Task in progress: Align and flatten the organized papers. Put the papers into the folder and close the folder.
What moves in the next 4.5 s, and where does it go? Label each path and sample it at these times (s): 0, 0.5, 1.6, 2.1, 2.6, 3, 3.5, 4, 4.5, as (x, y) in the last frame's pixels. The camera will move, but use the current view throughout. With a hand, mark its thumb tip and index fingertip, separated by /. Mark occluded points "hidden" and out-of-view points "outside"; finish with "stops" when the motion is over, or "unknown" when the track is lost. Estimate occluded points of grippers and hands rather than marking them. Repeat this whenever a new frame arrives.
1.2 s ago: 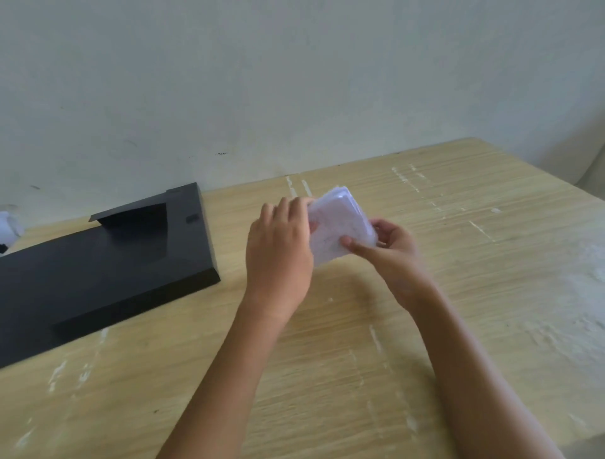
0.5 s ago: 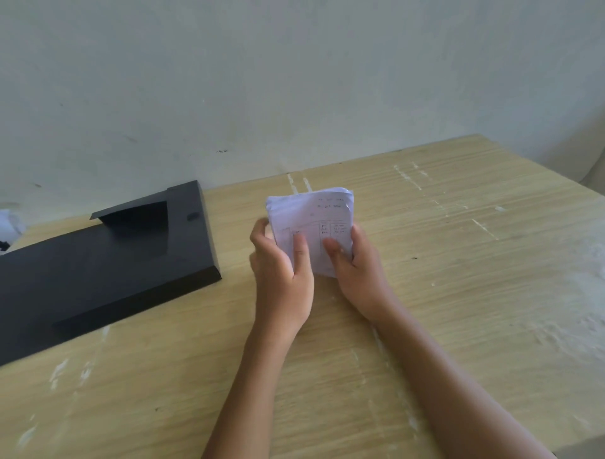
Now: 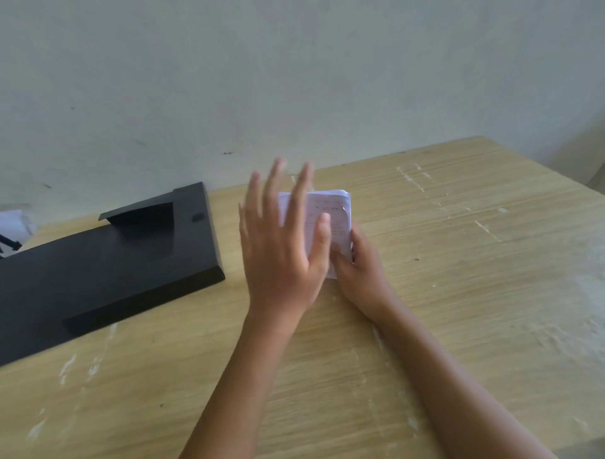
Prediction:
stack of white papers: (316, 231) (312, 233) (203, 253) (99, 233) (133, 244) (162, 237) (148, 245) stops
black box folder: (134, 257) (134, 257) (134, 257) (134, 257) (134, 257) (134, 257) (134, 257) (134, 257) (117, 264)
left hand: (323, 214)/(299, 167) (298, 243)/(292, 234) (189, 272)/(188, 262) (82, 244)/(87, 245) (113, 259)/(106, 257) (149, 251)/(160, 244) (38, 311)/(37, 285) outside outside
right hand: (328, 243)/(324, 226) (328, 239)/(324, 231) (223, 262)/(230, 257) (186, 284)/(193, 263) (188, 286)/(194, 265) (190, 284)/(193, 263) (145, 306)/(157, 273) (127, 315)/(138, 284) (123, 316)/(132, 282)

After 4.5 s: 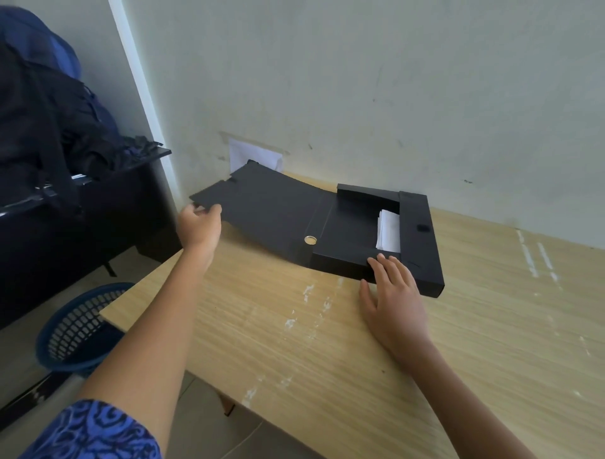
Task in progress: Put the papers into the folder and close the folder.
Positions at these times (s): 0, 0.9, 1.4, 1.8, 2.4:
black box folder: (352, 233) (385, 238) (385, 238) (385, 246) (444, 262)
left hand: (218, 209)/(215, 205) (413, 215)/(421, 199) (409, 273)/(413, 233) (376, 281)/(369, 235) (438, 306)/(420, 254)
right hand: (364, 280)/(374, 256) (433, 161)/(427, 169) (449, 218)/(461, 229) (452, 247)/(449, 258) (465, 323)/(491, 273)

